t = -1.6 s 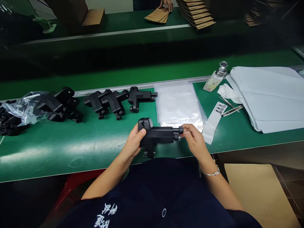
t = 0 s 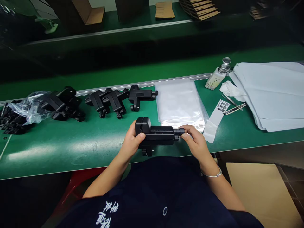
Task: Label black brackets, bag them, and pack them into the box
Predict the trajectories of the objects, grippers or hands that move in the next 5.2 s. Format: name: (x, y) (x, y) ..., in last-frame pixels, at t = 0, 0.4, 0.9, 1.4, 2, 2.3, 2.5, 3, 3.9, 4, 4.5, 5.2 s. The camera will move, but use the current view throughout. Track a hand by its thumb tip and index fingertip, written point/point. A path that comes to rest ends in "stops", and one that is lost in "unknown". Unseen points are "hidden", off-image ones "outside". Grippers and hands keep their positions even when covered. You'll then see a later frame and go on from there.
black bracket with knobs: (157, 136) (157, 135) (157, 135) (157, 136) (156, 135) (156, 136) (156, 137) (157, 138) (128, 92) (131, 88) (144, 74) (146, 73)
left hand: (144, 133)/(145, 123) (145, 133)/(146, 122) (146, 130)/(147, 124) (146, 130)/(147, 124) (143, 132)/(144, 122) (143, 133)/(144, 123) (142, 133)/(144, 124) (144, 132)/(146, 124) (99, 74)/(115, 77) (102, 69)/(117, 73) (121, 69)/(122, 61) (123, 68)/(126, 63)
right hand: (183, 132)/(178, 130) (182, 135)/(180, 130) (182, 133)/(178, 130) (181, 132)/(178, 130) (179, 133)/(178, 127) (180, 133)/(178, 129) (181, 133)/(179, 133) (181, 131)/(180, 135) (175, 79)/(172, 84) (176, 76)/(173, 81) (185, 72)/(180, 71) (189, 69)/(183, 72)

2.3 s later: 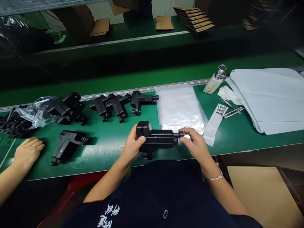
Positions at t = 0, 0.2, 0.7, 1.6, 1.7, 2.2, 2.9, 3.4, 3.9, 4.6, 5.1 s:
black bracket with knobs: (157, 139) (157, 140) (157, 140) (135, 98) (137, 94) (147, 84) (149, 84) (152, 83) (145, 93) (138, 129) (141, 129)
left hand: (144, 135)/(145, 126) (144, 136)/(145, 127) (145, 134)/(147, 127) (108, 83)/(121, 84) (111, 78)/(122, 81) (127, 78)/(127, 70) (128, 77)/(130, 72) (132, 74)/(136, 74) (125, 82)/(131, 84) (132, 118)/(135, 117) (135, 119)/(136, 119)
right hand: (180, 136)/(178, 132) (181, 135)/(179, 136) (181, 134)/(180, 137) (174, 85)/(171, 90) (175, 83)/(173, 87) (183, 79)/(179, 79) (186, 77)/(181, 79) (188, 73)/(182, 78) (184, 75)/(179, 76) (146, 108)/(146, 105) (147, 100)/(151, 94)

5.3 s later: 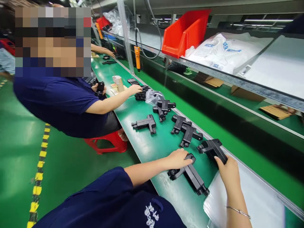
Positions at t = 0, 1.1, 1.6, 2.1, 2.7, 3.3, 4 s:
black bracket with knobs: (191, 173) (191, 173) (191, 173) (191, 173) (191, 173) (189, 172) (209, 163)
black bracket with knobs: (216, 150) (236, 167) (244, 176) (242, 176) (249, 180) (192, 143) (213, 154)
left hand: (192, 159)/(189, 157) (225, 151)/(223, 138) (228, 155)/(226, 143) (227, 154)/(226, 145) (235, 166)/(229, 143) (190, 133)/(189, 132) (212, 144)/(210, 143)
right hand: (216, 155)/(221, 154) (277, 199)/(268, 190) outside/(290, 225) outside/(289, 223) outside/(285, 224) (197, 184)/(201, 175) (212, 171)/(218, 167)

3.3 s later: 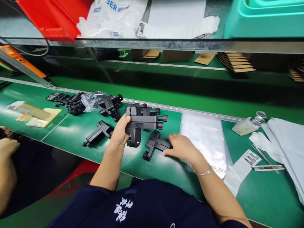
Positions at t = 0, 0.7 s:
black bracket with knobs: (158, 144) (174, 125)
black bracket with knobs: (143, 122) (169, 118)
left hand: (132, 115)/(135, 114) (164, 111)/(165, 110)
right hand: (164, 149)/(167, 139) (176, 130)/(180, 124)

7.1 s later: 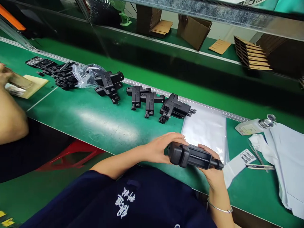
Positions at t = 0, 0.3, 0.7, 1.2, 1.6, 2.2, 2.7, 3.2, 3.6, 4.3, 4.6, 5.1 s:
black bracket with knobs: (194, 156) (192, 157) (181, 156) (191, 162) (183, 151) (183, 150) (185, 152) (183, 152) (183, 149) (185, 146) (187, 145) (193, 146)
left hand: (179, 167)/(187, 140) (174, 164)/(184, 143) (164, 162)/(171, 135) (178, 170)/(189, 149) (175, 146)/(175, 130) (178, 145)/(176, 131) (181, 147)/(178, 132) (182, 141)/(176, 135) (181, 138)/(176, 133) (178, 132)/(179, 130) (178, 131)/(178, 130) (181, 137)/(181, 129)
right hand: (197, 163)/(202, 149) (197, 163)/(202, 151) (192, 164)/(194, 151) (194, 167)/(198, 148) (209, 160)/(202, 154) (208, 161)/(204, 153) (207, 161)/(203, 154) (207, 160)/(204, 152) (207, 158)/(201, 153) (201, 154)/(194, 149) (203, 153)/(201, 148) (209, 152)/(203, 150)

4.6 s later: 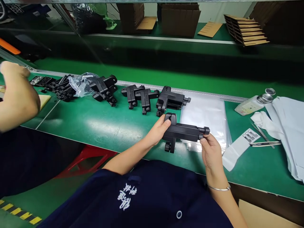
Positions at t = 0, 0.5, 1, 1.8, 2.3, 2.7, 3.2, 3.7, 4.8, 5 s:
black bracket with knobs: (183, 132) (188, 132) (178, 127) (189, 130) (197, 140) (197, 139) (198, 143) (194, 140) (174, 134) (177, 134)
white barcode label strip: (239, 147) (239, 147) (239, 147) (239, 147) (239, 147) (239, 147) (239, 147) (239, 147) (232, 147) (233, 148)
left hand: (171, 119)/(173, 119) (173, 123)/(175, 118) (161, 110)/(168, 115) (170, 111)/(175, 115) (190, 140)/(194, 118) (191, 140)/(193, 118) (180, 139)/(182, 117) (177, 128)/(182, 134) (173, 130)/(171, 120) (188, 138)/(187, 130)
right hand: (200, 137)/(199, 133) (206, 135)/(200, 135) (195, 140)/(192, 132) (195, 142)/(197, 129) (201, 145)/(196, 138) (208, 140)/(200, 135) (210, 151)/(210, 133) (211, 145)/(206, 141) (236, 141)/(247, 137) (237, 137)/(243, 129)

